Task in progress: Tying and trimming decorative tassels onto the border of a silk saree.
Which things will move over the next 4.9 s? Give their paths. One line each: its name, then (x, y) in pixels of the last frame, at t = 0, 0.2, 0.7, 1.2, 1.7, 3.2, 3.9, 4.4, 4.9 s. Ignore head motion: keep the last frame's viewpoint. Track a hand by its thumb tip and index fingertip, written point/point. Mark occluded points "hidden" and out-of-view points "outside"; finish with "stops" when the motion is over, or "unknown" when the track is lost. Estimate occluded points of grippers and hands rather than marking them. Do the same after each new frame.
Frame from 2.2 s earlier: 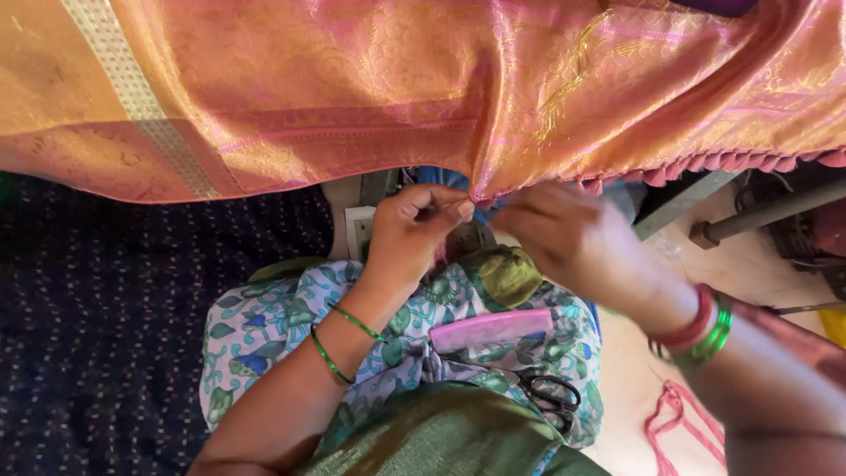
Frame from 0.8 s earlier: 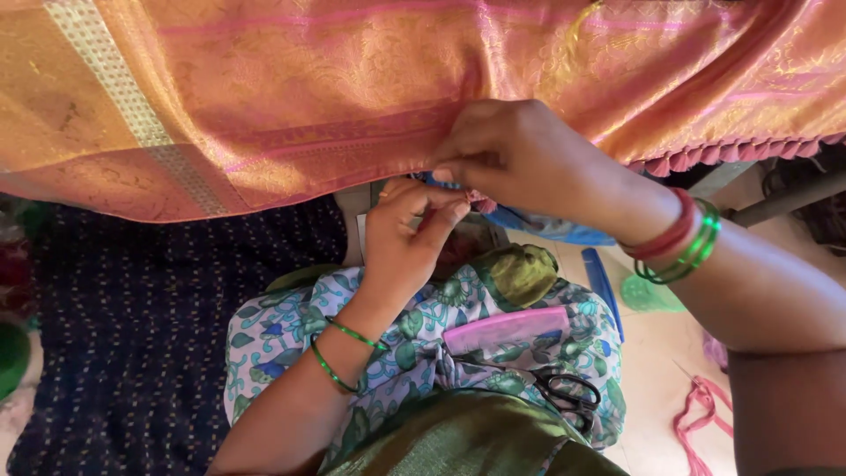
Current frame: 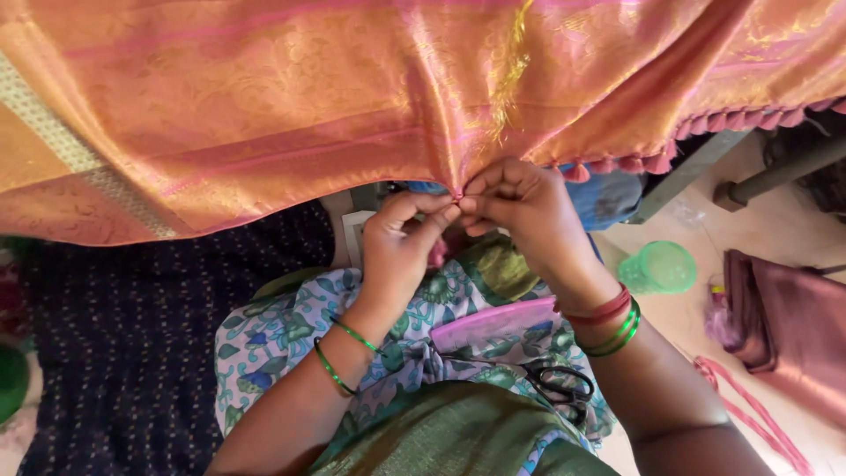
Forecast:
pink thread bundle with needle: (439, 249) (453, 211) (456, 230) (455, 222) (456, 226) (453, 247) stops
left hand: (450, 212)/(449, 207) (452, 216)/(442, 211) (455, 205)/(448, 202) (449, 207)/(443, 204) (459, 219)/(455, 216) (443, 233)/(450, 228) (452, 206)/(481, 179) (432, 232)/(446, 203) (432, 205)/(421, 204)
right hand: (470, 199)/(470, 191) (466, 191)/(462, 196) (463, 192)/(462, 192) (463, 192)/(462, 186) (468, 189)/(475, 183) (484, 179)/(482, 181) (478, 220)/(469, 208) (483, 213)/(482, 203) (486, 212)/(466, 202)

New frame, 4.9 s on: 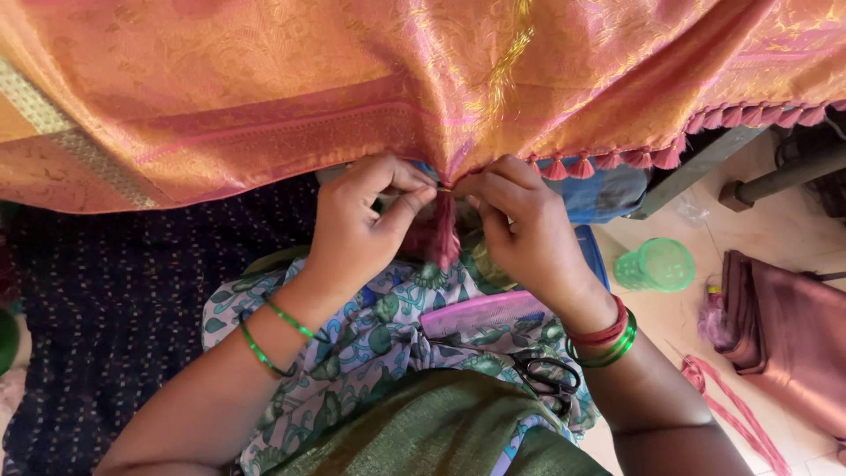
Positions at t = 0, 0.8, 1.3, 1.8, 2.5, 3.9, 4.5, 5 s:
orange-pink silk saree: (430, 82) (411, 76) (400, 80) (405, 70) (419, 73) (372, 92) stops
black-handled scissors: (526, 365) (526, 365) (526, 365) (526, 365) (526, 365) (555, 391) (529, 310) (533, 287)
pink thread bundle with needle: (444, 231) (432, 230) (418, 230) (422, 239) (444, 231) (406, 189) (421, 183) (405, 223)
left hand: (427, 192)/(416, 191) (439, 191)/(448, 185) (419, 191)/(421, 193) (439, 203)/(435, 201) (412, 181)/(418, 173) (401, 214)/(397, 218) (383, 195)/(377, 205) (377, 161)/(382, 150)
right hand: (483, 201)/(462, 191) (475, 209)/(466, 198) (452, 195)/(431, 179) (471, 201)/(460, 192) (478, 187)/(485, 188) (583, 432)/(570, 420) (563, 372)/(563, 359) (551, 344)/(565, 332)

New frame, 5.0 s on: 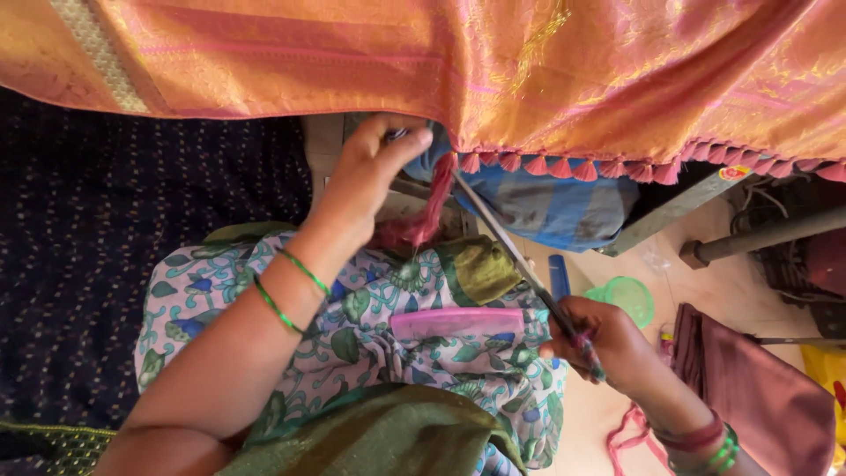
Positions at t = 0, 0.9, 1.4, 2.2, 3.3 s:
orange-pink silk saree: (430, 63) (430, 63) (430, 63) (430, 63) (447, 43)
black-handled scissors: (542, 291) (594, 259) (563, 207) (581, 289) (503, 347)
pink thread bundle with needle: (434, 205) (428, 195) (439, 192) (403, 219) (501, 207)
left hand: (423, 137)/(426, 128) (447, 148)/(457, 153) (451, 165)/(464, 177) (409, 187)/(420, 194) (454, 151)/(463, 148)
right hand: (544, 350)/(559, 341) (597, 328)/(635, 313) (575, 271)/(622, 241) (582, 323)/(590, 302) (543, 210)/(540, 203)

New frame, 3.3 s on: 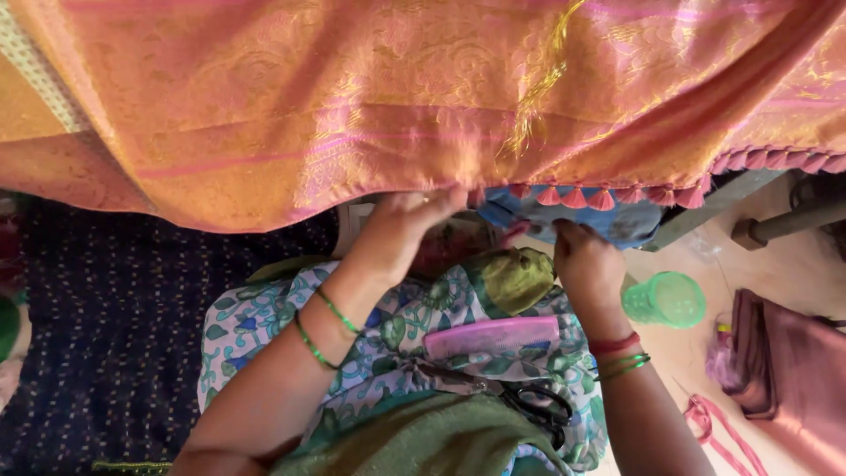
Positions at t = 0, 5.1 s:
orange-pink silk saree: (430, 95) (511, 105)
pink thread bundle with needle: (516, 233) (647, 346)
left hand: (451, 196)/(462, 189) outside
right hand: (559, 235)/(556, 227) outside

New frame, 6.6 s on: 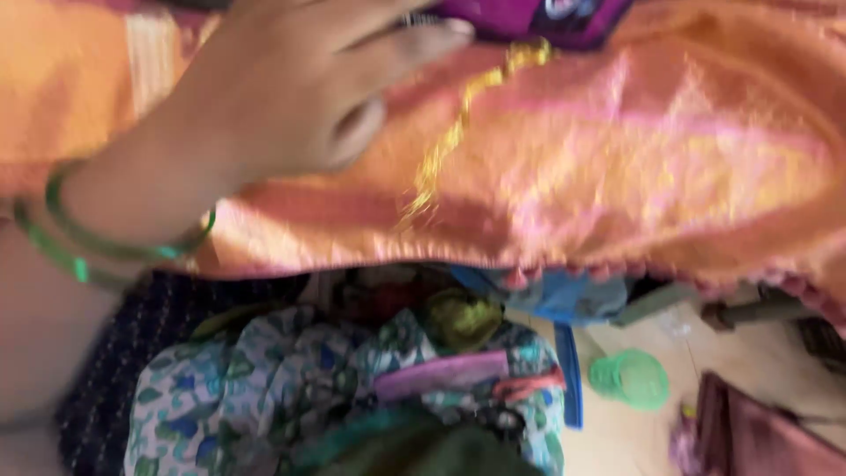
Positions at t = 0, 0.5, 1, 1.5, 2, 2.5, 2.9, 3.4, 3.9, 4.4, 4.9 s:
orange-pink silk saree: hidden (486, 194) (476, 168) (460, 141) (433, 153) (413, 162) (421, 149) (436, 149) (500, 145) (515, 153) (532, 159)
pink thread bundle with needle: (526, 386) (543, 377) (545, 375) (483, 306) (454, 305) (433, 305) (421, 320) (438, 329) (478, 311) (493, 314) (511, 301)
purple detergent box: (529, 19) hidden hidden hidden hidden hidden hidden (477, 2) stops
left hand: (376, 96)/(435, 63) (455, 263)/(466, 244) (469, 204)/(489, 209) (468, 219)/(476, 229) (452, 256)/(463, 237) (452, 259)/(464, 261) (451, 246)/(472, 249) (462, 237)/(478, 245) (481, 245)/(495, 268) (485, 255)/(494, 267) (456, 313)/(465, 302)

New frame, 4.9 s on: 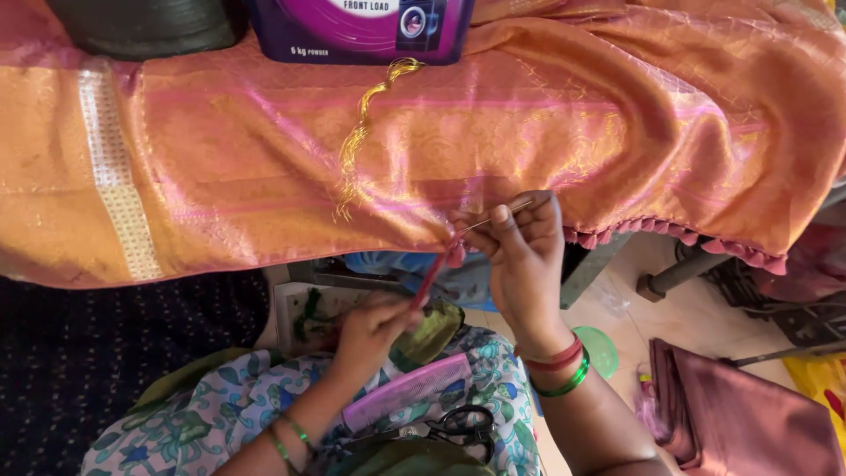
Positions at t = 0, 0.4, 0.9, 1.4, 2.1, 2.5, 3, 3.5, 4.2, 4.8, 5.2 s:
orange-pink silk saree: (430, 156) (395, 166) (363, 172) (355, 170) (361, 174) (363, 168) (348, 164) (371, 168) (350, 173) (342, 175) (347, 188)
pink thread bundle with needle: (434, 275) (432, 275) (417, 275) (445, 220) (440, 314) (410, 273) (405, 289) (401, 281) (396, 268) (402, 270) (393, 293)
left hand: (412, 317)/(418, 305) (436, 265)/(447, 250) (393, 302)/(382, 259) (404, 240)/(423, 252) (407, 272)/(411, 257) (407, 260)/(423, 271) (401, 241)/(409, 255) (394, 266)/(409, 240) (394, 260)/(409, 267) (400, 245)/(405, 244) (400, 249)/(404, 239)
right hand: (503, 208)/(512, 206) (479, 210)/(490, 209) (473, 202)/(482, 201) (536, 144)/(558, 148) (513, 349)/(506, 348) (449, 247)/(421, 257) (415, 256)/(401, 265) (425, 259)/(419, 275) (407, 298)/(393, 288) (405, 266)/(397, 268) (438, 254)/(427, 251)

